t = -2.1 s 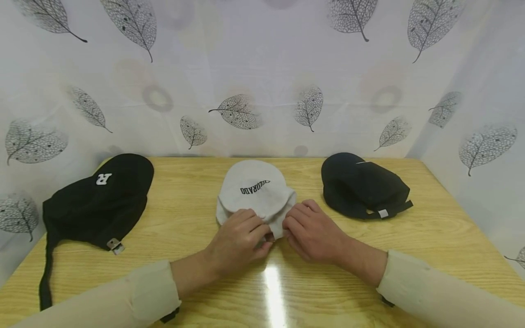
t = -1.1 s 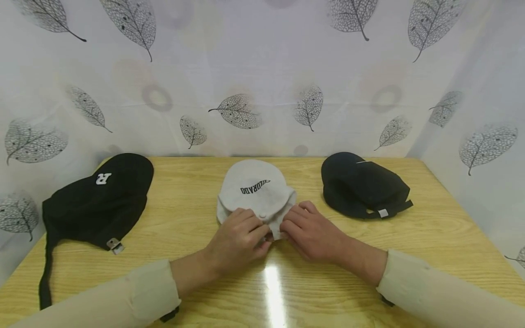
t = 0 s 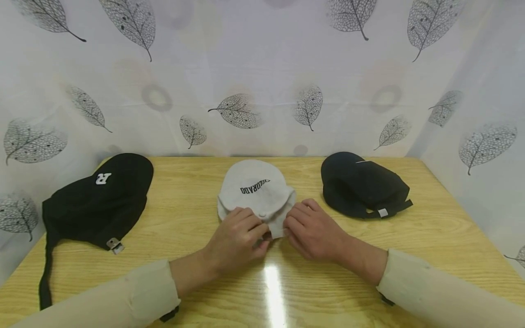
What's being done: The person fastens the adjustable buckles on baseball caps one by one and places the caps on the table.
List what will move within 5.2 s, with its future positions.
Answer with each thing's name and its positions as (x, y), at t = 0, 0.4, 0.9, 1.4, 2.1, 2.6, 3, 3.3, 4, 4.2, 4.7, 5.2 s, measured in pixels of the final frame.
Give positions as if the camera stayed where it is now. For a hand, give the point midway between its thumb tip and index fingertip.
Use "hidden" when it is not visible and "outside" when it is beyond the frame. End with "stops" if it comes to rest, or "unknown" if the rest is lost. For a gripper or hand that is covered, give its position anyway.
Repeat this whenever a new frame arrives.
white COLORADO baseball cap: (256, 198) (256, 198) (255, 198) (256, 198) (257, 200) (260, 200) (262, 200) (263, 201) (261, 202) (262, 202) (265, 203) (267, 205)
right hand: (285, 230) (280, 235) (283, 232) (286, 230) (271, 241) (275, 237) (281, 230) (281, 229) (279, 233) (283, 235) (273, 234) (277, 235)

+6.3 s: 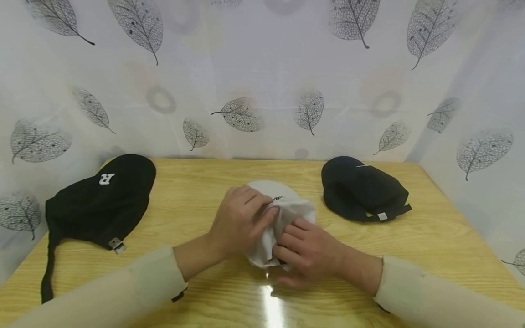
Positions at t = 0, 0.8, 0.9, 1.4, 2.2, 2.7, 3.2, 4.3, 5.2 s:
white COLORADO baseball cap: (281, 215) (275, 221) (276, 221) (271, 222) (285, 207) (305, 202) (326, 202) (345, 196) (335, 192)
black baseball cap with white R: (103, 201) (103, 201) (103, 201) (103, 201) (103, 201) (101, 191) (102, 192) (130, 197) (179, 200)
navy blue baseball cap: (364, 190) (364, 190) (364, 190) (364, 190) (364, 190) (377, 184) (397, 183) (420, 189) (420, 189)
left hand: (274, 209) (275, 211) (275, 216) (248, 213) (179, 202) (141, 197) (126, 203) (151, 207) (201, 213)
right hand: (274, 262) (285, 229) (287, 219) (289, 214) (310, 199) (332, 196) (355, 194) (375, 193) (334, 201)

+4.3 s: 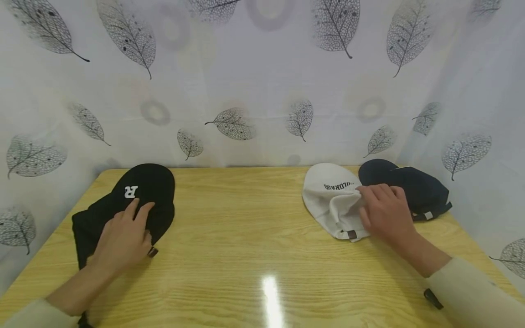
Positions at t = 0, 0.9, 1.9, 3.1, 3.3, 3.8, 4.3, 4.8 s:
white COLORADO baseball cap: (336, 200) (326, 196) (341, 201) stops
black baseball cap with white R: (126, 208) (174, 209) (239, 212) (250, 213) stops
left hand: (147, 217) (197, 221) (252, 231) (222, 269) (218, 286) (234, 298) (250, 292) (252, 294)
right hand: (364, 196) (325, 205) (273, 253) (273, 268) (275, 267) (275, 262) (273, 261) (273, 253)

